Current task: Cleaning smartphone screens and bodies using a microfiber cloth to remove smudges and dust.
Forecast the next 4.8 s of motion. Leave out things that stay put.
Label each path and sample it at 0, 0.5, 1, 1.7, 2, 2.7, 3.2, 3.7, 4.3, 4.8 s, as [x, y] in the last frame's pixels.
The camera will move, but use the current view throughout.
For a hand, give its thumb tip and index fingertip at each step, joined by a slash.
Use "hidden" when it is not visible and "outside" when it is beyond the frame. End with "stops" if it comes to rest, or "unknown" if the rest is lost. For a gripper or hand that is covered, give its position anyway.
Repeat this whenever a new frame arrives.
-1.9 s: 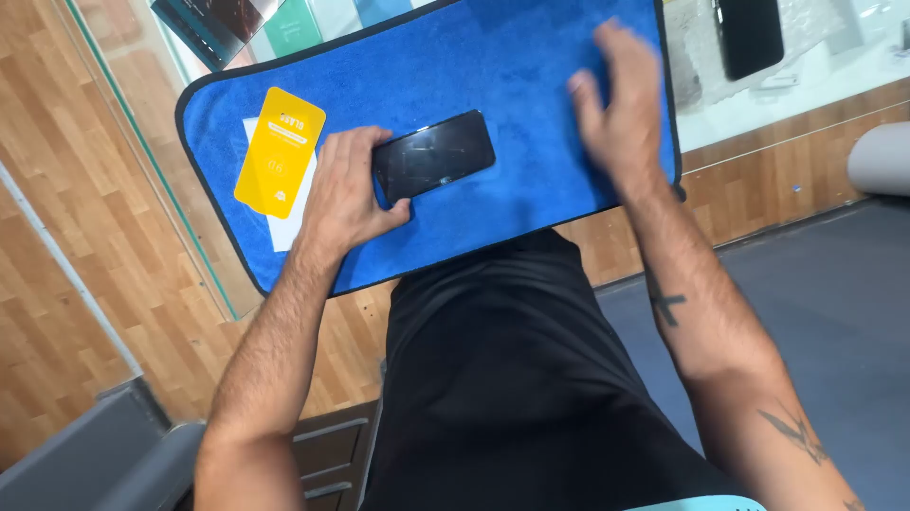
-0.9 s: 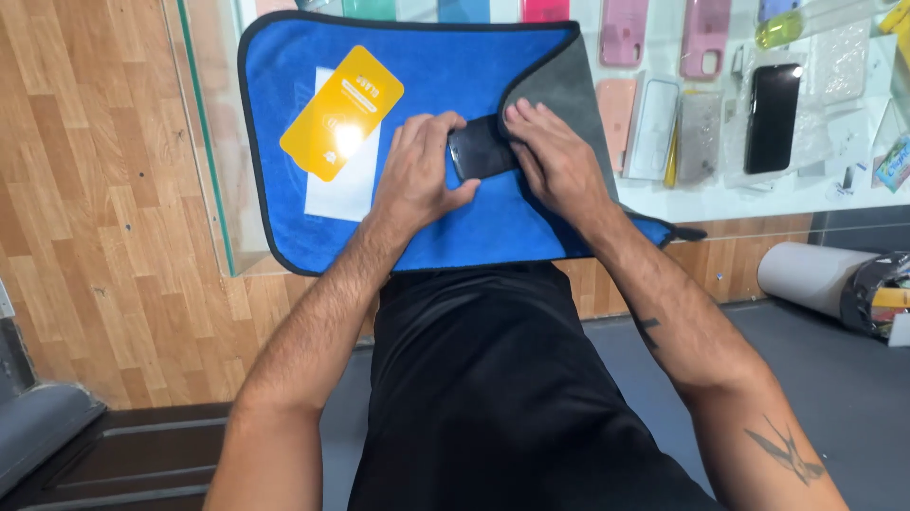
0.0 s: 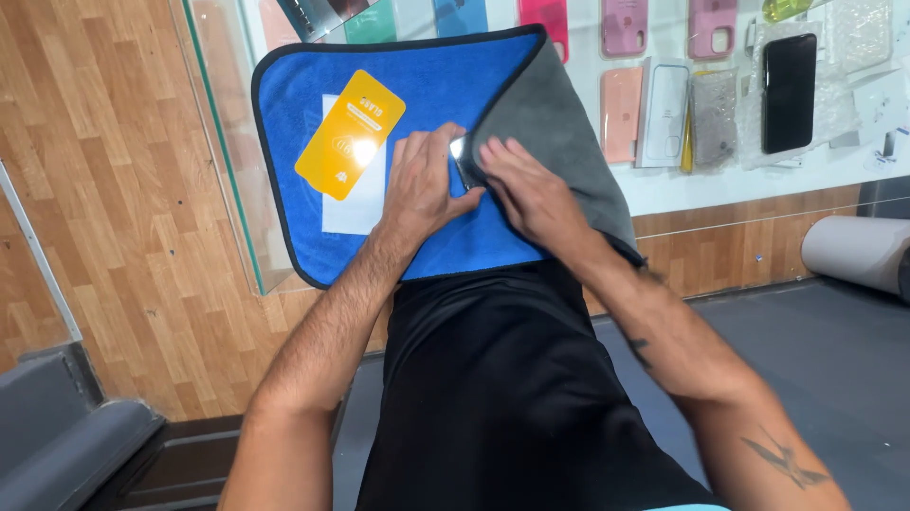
black smartphone: [468, 163] [505, 148] [509, 149] [510, 148] [505, 150] [515, 149] [479, 156] [496, 154] [477, 159] [493, 163]
blue and grey microfiber cloth: [441, 159] [447, 164] [450, 168] [452, 163] [451, 159] [485, 160] [455, 159] [454, 159] [453, 162] [464, 167]
right hand: [495, 175]/[485, 161] [543, 169]/[533, 153] [527, 182]/[519, 165] [546, 136]/[540, 119] [536, 182]/[527, 169] [686, 104]/[674, 97] [520, 188]/[507, 177] [533, 179]/[522, 169] [514, 191]/[504, 177] [540, 185]/[528, 176]

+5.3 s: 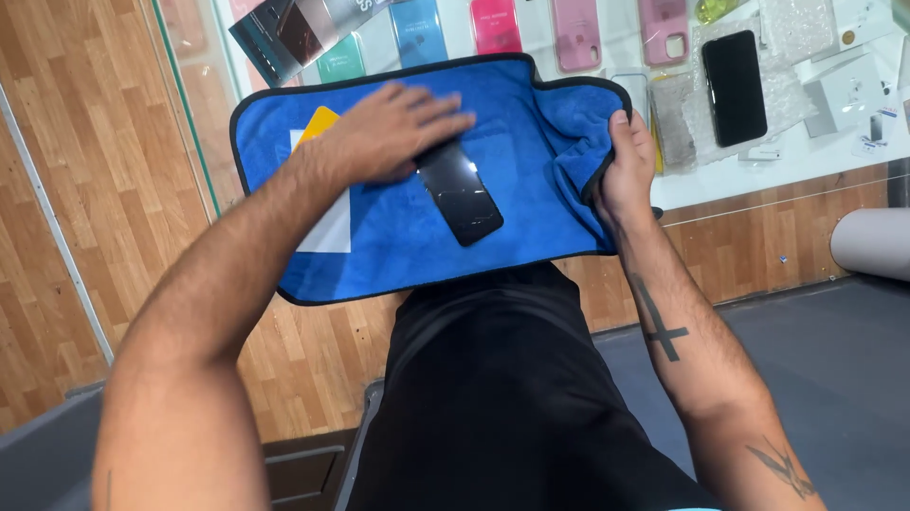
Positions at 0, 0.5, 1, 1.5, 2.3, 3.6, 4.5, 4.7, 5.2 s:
black smartphone: [459, 190] [479, 181] [442, 204] [436, 202] [446, 194] [434, 192] [463, 178] stops
blue and grey microfiber cloth: [438, 179] [436, 174] [413, 175] [403, 175] [412, 174] [408, 180] [421, 176] stops
left hand: [410, 170]/[469, 117] [513, 233]/[458, 172] [459, 227]/[413, 175] [458, 226]/[407, 176] [458, 228]/[414, 176] [457, 233]/[406, 176] [461, 235]/[445, 203] [459, 236]/[458, 221] [459, 221]/[471, 214]
right hand: [619, 113]/[601, 109] [610, 104]/[594, 105] [456, 197]/[442, 180] [445, 183]/[431, 161] [459, 175]/[448, 157] [464, 232]/[451, 223] [514, 141]/[509, 133] [496, 144]/[495, 121] [495, 132]/[491, 124]

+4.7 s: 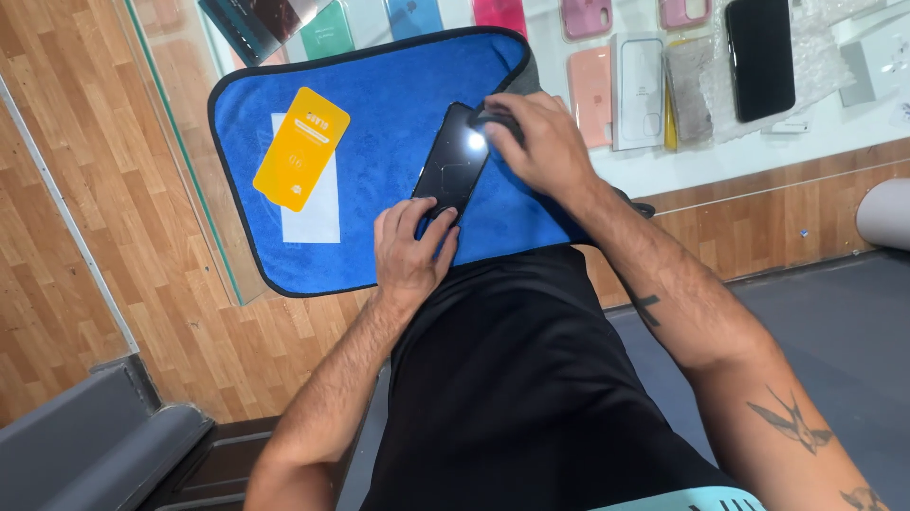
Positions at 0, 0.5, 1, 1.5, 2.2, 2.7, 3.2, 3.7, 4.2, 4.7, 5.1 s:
black smartphone: [452, 163] [455, 163] [454, 160] [449, 166] [421, 188] [421, 194] [420, 200] [444, 172] [440, 174] [435, 185] [436, 188]
blue and grey microfiber cloth: [412, 162] [414, 161] [417, 160] [413, 160] [397, 162] [396, 170] [400, 174] [402, 167] [382, 167] stops
left hand: [453, 225]/[451, 209] [452, 210]/[464, 203] [447, 203]/[471, 189] [454, 221]/[409, 171] [452, 221]/[400, 173] [454, 217]/[380, 173] [449, 225]/[397, 169] [450, 225]/[401, 163] [438, 220]/[398, 178] [411, 228]/[393, 159] [412, 228]/[394, 166]
right hand: [492, 125]/[490, 99] [491, 111]/[486, 102] [490, 111]/[488, 103] [492, 136]/[482, 123] [461, 213]/[449, 205] [424, 227]/[411, 217] [459, 211]/[439, 191] [465, 171]/[456, 162] [448, 167]/[441, 142] [445, 198]/[428, 166] [445, 194]/[428, 170]

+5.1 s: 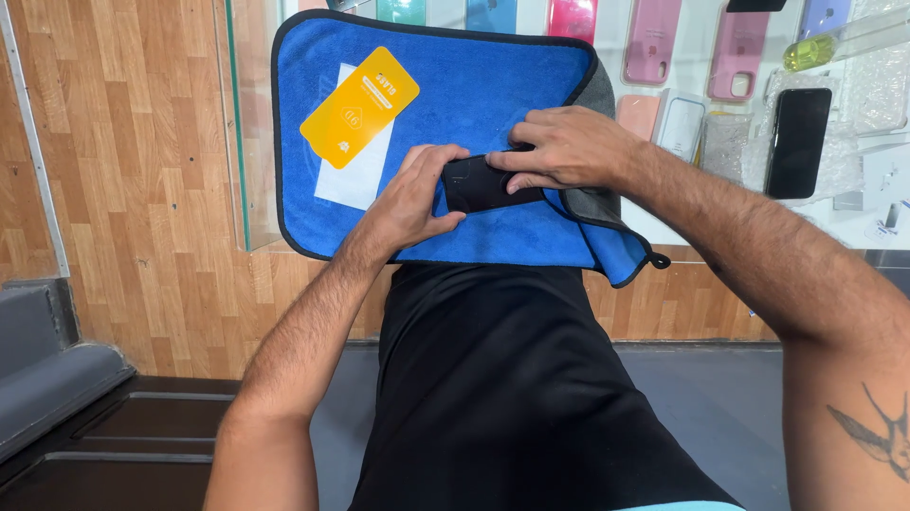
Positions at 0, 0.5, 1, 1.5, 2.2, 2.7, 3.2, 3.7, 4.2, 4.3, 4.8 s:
black smartphone: [496, 182] [496, 182] [499, 184] [499, 178] [475, 186] [507, 178] [498, 187] stops
left hand: [458, 215]/[466, 149] [458, 215]/[466, 152] [460, 215]/[467, 139] [460, 215]/[466, 144] [464, 215]/[471, 146] [464, 220]/[481, 140] [476, 167]/[478, 174] stops
right hand: [505, 190]/[493, 163] [502, 187]/[487, 163] [493, 184]/[476, 163] [563, 143]/[573, 137] [496, 191]/[486, 168] [513, 221]/[528, 137] [520, 225]/[520, 146] stops

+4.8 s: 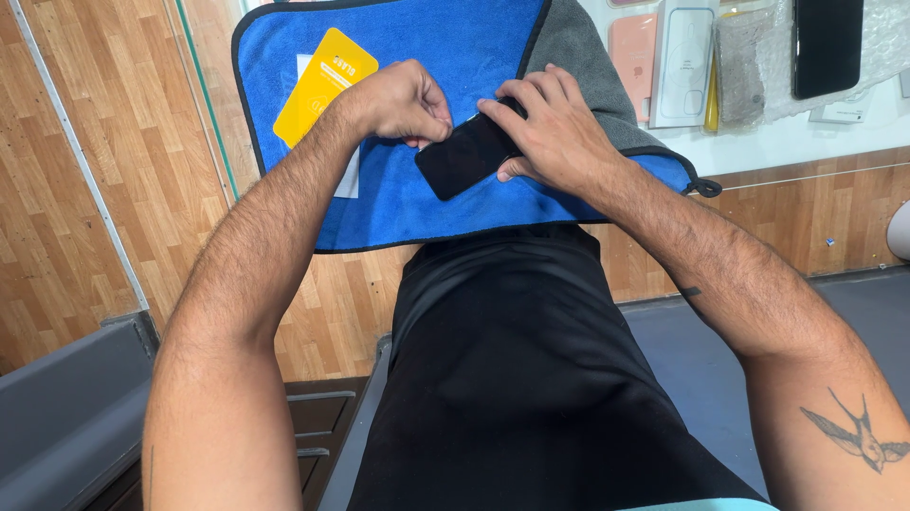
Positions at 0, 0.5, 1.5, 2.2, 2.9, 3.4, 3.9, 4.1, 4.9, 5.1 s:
black smartphone: [471, 152] [471, 152] [474, 147] [466, 153] [463, 150] [461, 149] [463, 151] [465, 152] [458, 148] [429, 163]
blue and grey microfiber cloth: [434, 121] [434, 121] [434, 121] [434, 121] [434, 121] [434, 121] [434, 121] [434, 121] [424, 117] [415, 121]
left hand: [439, 136]/[444, 140] [436, 137]/[441, 141] [435, 134]/[447, 130] [419, 161]/[420, 125] [445, 195]/[399, 122] [446, 197]/[401, 120] [447, 197]/[406, 121] [447, 196]/[408, 122] [441, 190]/[397, 117] [440, 190]/[397, 115]
right hand: [500, 187]/[484, 100] [502, 187]/[484, 101] [496, 185]/[490, 99] [466, 122]/[474, 115] [444, 131]/[468, 117] [441, 133]/[466, 117] [439, 136]/[465, 120] [439, 137]/[464, 121] [483, 170]/[479, 131] [437, 189]/[424, 148]

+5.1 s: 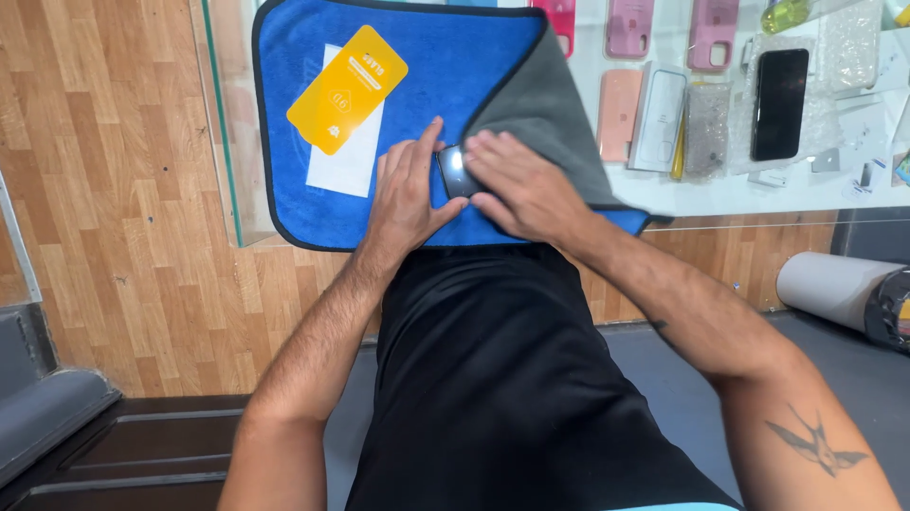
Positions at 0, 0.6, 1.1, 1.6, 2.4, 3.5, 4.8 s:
black smartphone: [459, 172] [467, 170] [499, 160] [467, 171] [492, 162] stops
left hand: [461, 200]/[440, 121] [461, 201]/[437, 118] [460, 203]/[447, 122] [457, 204]/[435, 149] [459, 203]/[435, 150] stops
right hand: [470, 197]/[464, 156] [482, 181]/[476, 151] [544, 186]/[546, 148] [491, 162]/[486, 150] [484, 126]/[487, 124] [455, 142]/[468, 136] [452, 140]/[454, 141]

